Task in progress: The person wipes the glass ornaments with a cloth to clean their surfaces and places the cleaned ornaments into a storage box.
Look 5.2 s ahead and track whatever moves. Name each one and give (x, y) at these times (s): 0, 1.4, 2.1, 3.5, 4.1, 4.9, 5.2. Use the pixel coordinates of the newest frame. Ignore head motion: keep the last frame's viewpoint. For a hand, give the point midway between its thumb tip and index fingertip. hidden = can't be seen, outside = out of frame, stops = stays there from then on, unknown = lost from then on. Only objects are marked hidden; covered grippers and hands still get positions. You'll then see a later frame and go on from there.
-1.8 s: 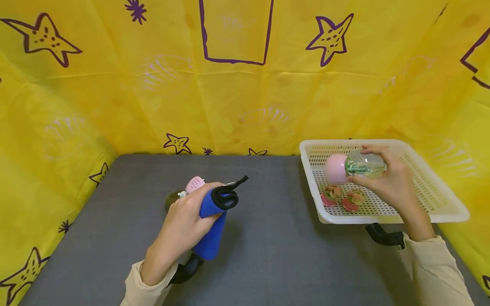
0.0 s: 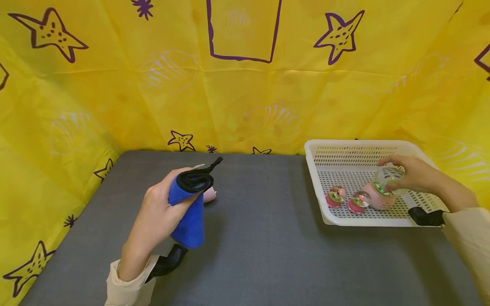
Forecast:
blue cloth with black trim: (189, 208) (166, 201) (162, 202) (165, 205) (169, 209) (175, 207) (179, 205)
large snow globe with pink lettered base: (207, 196) (207, 196) (207, 196) (192, 197) (193, 208) (204, 214) (212, 212)
left hand: (193, 183) (166, 174) (163, 174) (168, 182) (177, 187) (183, 186) (187, 185)
right hand: (379, 178) (297, 190) (245, 203) (200, 192) (197, 209) (210, 215) (218, 212)

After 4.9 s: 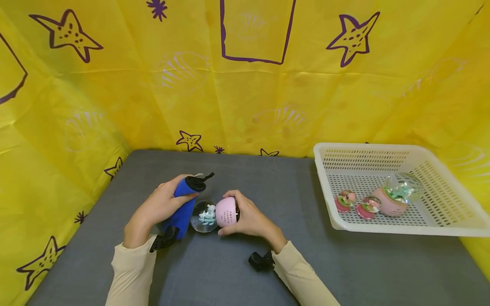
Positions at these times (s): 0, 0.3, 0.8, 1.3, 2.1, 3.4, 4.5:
blue cloth with black trim: (183, 207) (188, 205) (205, 204) (226, 203) (209, 198) (208, 204) (209, 198)
large snow globe with pink lettered base: (215, 214) (224, 212) (232, 201) (251, 202) (250, 205) (252, 204) (253, 208)
left hand: (192, 186) (196, 185) (213, 185) (234, 199) (214, 185) (215, 190) (216, 190)
right hand: (217, 216) (225, 212) (233, 202) (245, 204) (253, 206) stops

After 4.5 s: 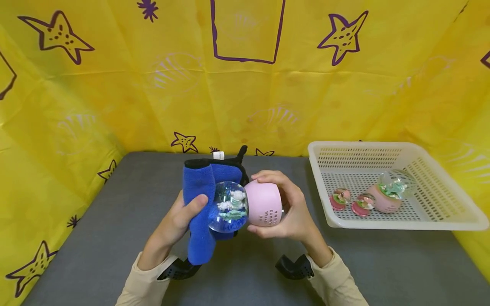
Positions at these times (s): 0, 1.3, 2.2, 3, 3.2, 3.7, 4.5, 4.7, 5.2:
blue cloth with black trim: (204, 197) (215, 201) (216, 197) (220, 200) (227, 194) (214, 209) (203, 215) (205, 216) (204, 225)
large snow globe with pink lettered base: (247, 205) (253, 193) (254, 189) (250, 197) (253, 199) (243, 209) (239, 217) (240, 217) (236, 227)
left hand: (210, 189) (225, 195) (219, 186) (221, 190) (229, 198) (221, 194) (215, 197) (220, 198) (223, 206)
right hand: (251, 205) (254, 193) (257, 191) (250, 197) (246, 200) (240, 210) (241, 219) (241, 220) (235, 229)

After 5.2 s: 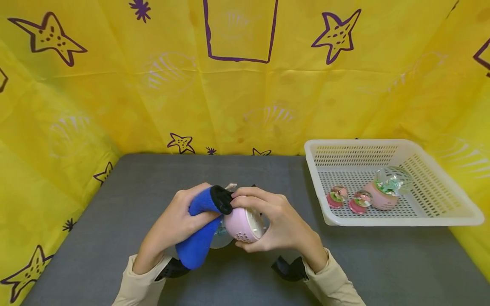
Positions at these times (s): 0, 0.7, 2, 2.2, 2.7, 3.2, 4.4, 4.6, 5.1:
blue cloth with black trim: (201, 226) (189, 226) (210, 210) (216, 204) (212, 199) (212, 196) (206, 211) (206, 214) (211, 211)
large snow globe with pink lettered base: (232, 227) (229, 230) (254, 185) (255, 180) (250, 185) (249, 187) (245, 203) (246, 203) (249, 185)
left hand: (219, 207) (208, 204) (209, 190) (219, 183) (217, 191) (220, 190) (219, 190) (224, 195) (223, 185)
right hand: (232, 229) (234, 233) (259, 188) (259, 182) (254, 182) (251, 185) (248, 204) (250, 201) (259, 178)

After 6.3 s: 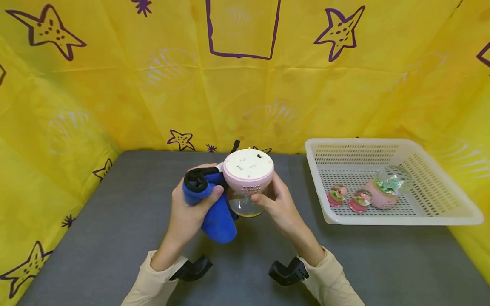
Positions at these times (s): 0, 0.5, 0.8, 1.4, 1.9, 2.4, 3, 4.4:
blue cloth with black trim: (212, 202) (191, 189) (222, 197) (216, 191) (197, 186) (202, 195) (223, 196) (220, 198)
large snow globe with pink lettered base: (248, 184) (243, 188) (252, 191) (248, 183) (256, 179) (244, 199) (251, 193) (255, 193)
left hand: (215, 178) (179, 173) (232, 194) (224, 184) (188, 168) (211, 181) (235, 201) (226, 188)
right hand: (249, 177) (240, 193) (239, 193) (244, 190) (257, 183) (246, 198) (251, 192) (259, 187)

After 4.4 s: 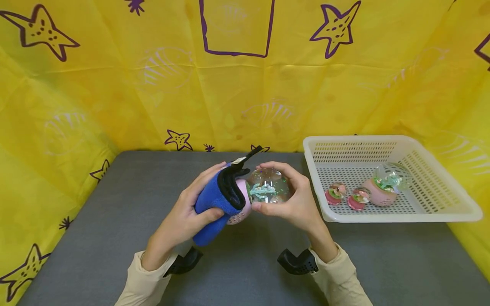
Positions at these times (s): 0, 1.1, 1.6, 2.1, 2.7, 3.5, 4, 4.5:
blue cloth with black trim: (217, 199) (207, 207) (206, 209) (208, 209) (225, 193) (207, 209) (200, 218) (194, 218)
large snow globe with pink lettered base: (252, 193) (240, 210) (240, 213) (246, 212) (253, 192) (240, 208) (243, 218) (242, 213)
left hand: (223, 188) (222, 191) (220, 192) (223, 196) (228, 194) (214, 190) (215, 191) (206, 193)
right hand: (256, 187) (237, 205) (239, 208) (246, 205) (255, 185) (236, 204) (243, 212) (250, 205)

